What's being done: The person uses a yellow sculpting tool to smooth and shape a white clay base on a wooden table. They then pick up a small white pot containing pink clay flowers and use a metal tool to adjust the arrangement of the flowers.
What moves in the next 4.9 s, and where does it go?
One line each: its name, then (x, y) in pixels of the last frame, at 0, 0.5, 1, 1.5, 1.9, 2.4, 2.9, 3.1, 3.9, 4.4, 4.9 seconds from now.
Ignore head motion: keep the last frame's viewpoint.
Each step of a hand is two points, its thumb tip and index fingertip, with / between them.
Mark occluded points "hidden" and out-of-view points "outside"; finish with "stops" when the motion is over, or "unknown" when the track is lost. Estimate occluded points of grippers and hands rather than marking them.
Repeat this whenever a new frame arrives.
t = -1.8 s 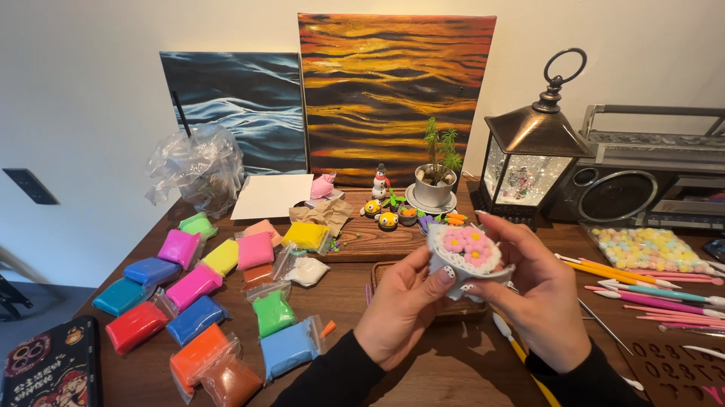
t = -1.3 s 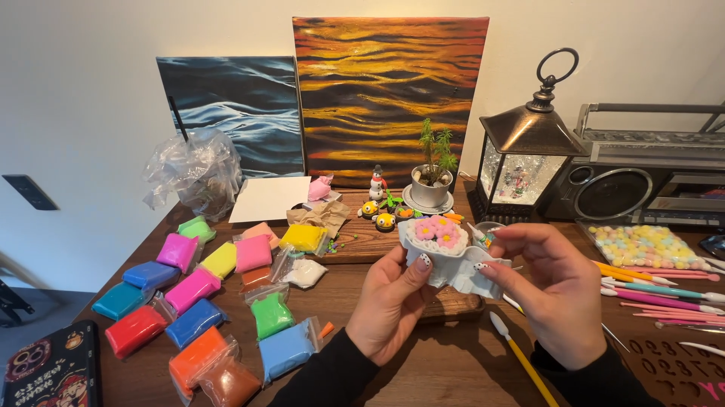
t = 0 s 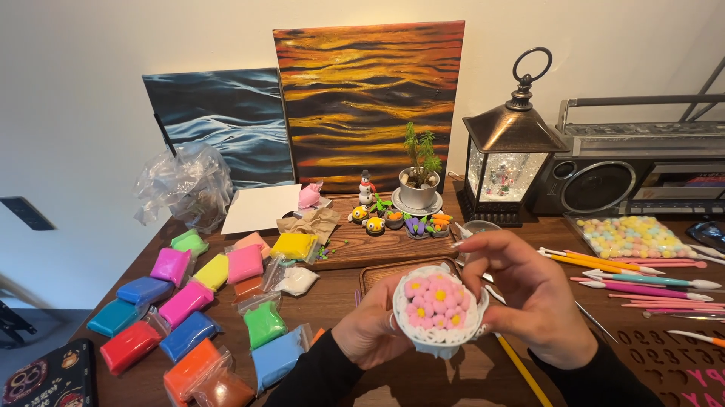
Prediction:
small white clay pot of pink clay flowers: (436, 309) (438, 336) (441, 294) (432, 265) (428, 263) (430, 271) (430, 277) (430, 279) (418, 269) stops
left hand: (411, 332)/(453, 281) (396, 339)/(448, 291) (408, 297)/(439, 261) (451, 304)/(439, 245) (440, 297)/(431, 242) (443, 310)/(433, 244) (444, 323)/(440, 258) (445, 324)/(442, 264) (436, 309)/(424, 246) (444, 316)/(439, 255) (438, 311)/(438, 256)
right hand: (479, 320)/(461, 248) (476, 364)/(427, 284) (471, 316)/(460, 268) (463, 282)/(466, 254) (479, 289)/(486, 256) (469, 292)/(477, 270) (470, 283)/(479, 276) (466, 284)/(477, 278) (468, 289)/(465, 265) (461, 301)/(468, 286) (458, 299)/(459, 291)

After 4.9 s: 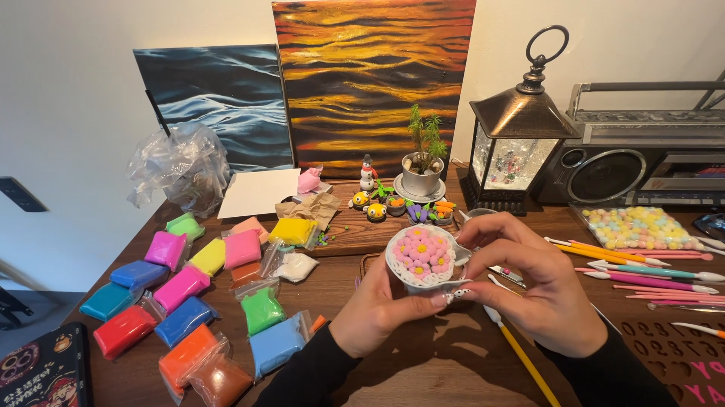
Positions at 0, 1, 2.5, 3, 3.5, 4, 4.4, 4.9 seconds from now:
small white clay pot of pink clay flowers: (424, 259) (427, 270) (427, 269) (431, 275) (437, 290) (447, 311) stops
left hand: (444, 300)/(443, 243) (452, 317)/(454, 257) (456, 309)/(450, 257) (463, 312)/(449, 249) (460, 310)/(447, 268) (468, 338)/(463, 290) (465, 339)/(461, 294) (471, 342)/(465, 298)
right hand: (465, 288)/(466, 279) (466, 286)/(470, 279) (481, 276)/(472, 265) (488, 279)/(470, 262) (502, 279)/(463, 260) (494, 279)/(454, 267) (493, 282)/(469, 261) (468, 275)/(474, 283)

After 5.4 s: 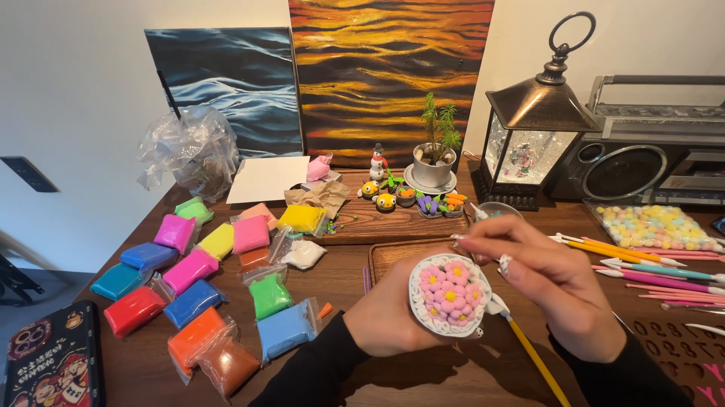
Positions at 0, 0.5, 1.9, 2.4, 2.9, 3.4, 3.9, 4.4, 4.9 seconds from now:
small white clay pot of pink clay flowers: (449, 295) (441, 293) (451, 254) (461, 262) (440, 241) (442, 250) (422, 249) (403, 252) (397, 255)
thin metal needle tool: (620, 302) (620, 302) (620, 302) (620, 302) (620, 302) (620, 302) (607, 256) (548, 198) (542, 229)
left hand: (474, 341)/(484, 265) (470, 347)/(473, 288) (420, 252)/(475, 257) (432, 264)/(485, 279) (420, 258)/(463, 238) (438, 262)/(470, 250) (419, 279)/(464, 246) (391, 281)/(453, 255) (393, 293)/(448, 259)
right hand: (511, 267)/(464, 245) (524, 261)/(492, 233) (516, 256)/(523, 249) (506, 269)/(510, 257) (583, 279)/(577, 288) (607, 308)/(622, 308) (631, 273)/(632, 279) (527, 216)/(524, 225) (500, 243)/(502, 240)

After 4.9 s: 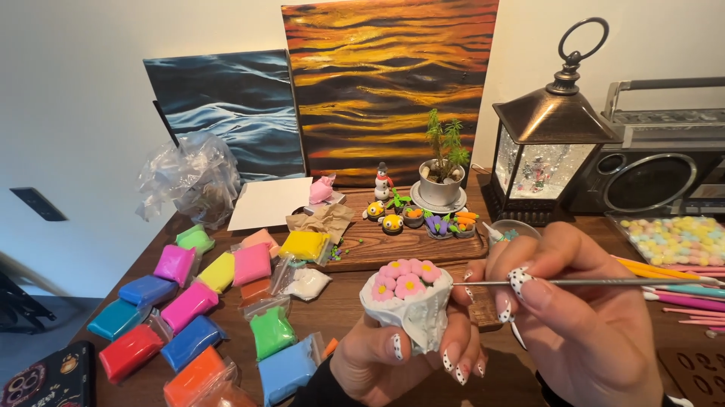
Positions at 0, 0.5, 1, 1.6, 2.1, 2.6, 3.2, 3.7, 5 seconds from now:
small white clay pot of pink clay flowers: (408, 298) (405, 302) (403, 305) (402, 306) (401, 307) (405, 307) (404, 310) stops
thin metal needle tool: (583, 283) (573, 297) (578, 295) (566, 299) (565, 307) (564, 318) (563, 327) (562, 328) (555, 339)
left hand: (405, 345)/(466, 300) (404, 356)/(457, 320) (405, 365)/(461, 310) (405, 368)/(460, 312) (408, 366)/(460, 302) (419, 372)/(461, 290) (416, 381)/(464, 292) (414, 378)/(460, 290) (407, 383)/(456, 293)
right hand: (529, 291)/(531, 287) (520, 305)/(526, 300) (540, 306)/(537, 299) (524, 310)/(526, 305) (527, 311)/(530, 305) (524, 320)/(531, 313) (535, 337)/(538, 318) (527, 330)/(535, 317) (511, 342)/(525, 323)

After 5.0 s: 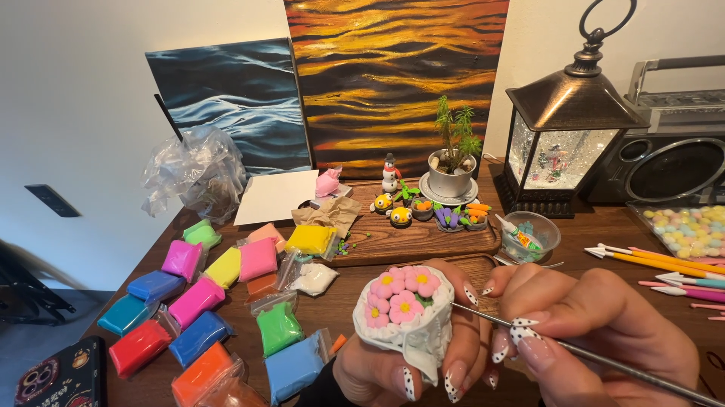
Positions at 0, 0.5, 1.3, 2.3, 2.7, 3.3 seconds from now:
small white clay pot of pink clay flowers: (404, 311) (404, 310) (405, 311) (435, 336) (440, 339) (461, 326)
thin metal needle tool: (583, 353) (584, 351) (607, 343) (636, 324) (655, 332) (637, 311)
left hand: (414, 389)/(466, 292) (413, 385)/(471, 292) (415, 387)/(468, 298) (474, 386)/(445, 269) (484, 391)/(450, 273) (492, 365)/(455, 252)
right hand: (527, 346)/(543, 326) (528, 345)/(544, 325) (563, 340)/(573, 321) (614, 356)/(588, 315) (580, 378)/(575, 343) (594, 299)/(568, 271)

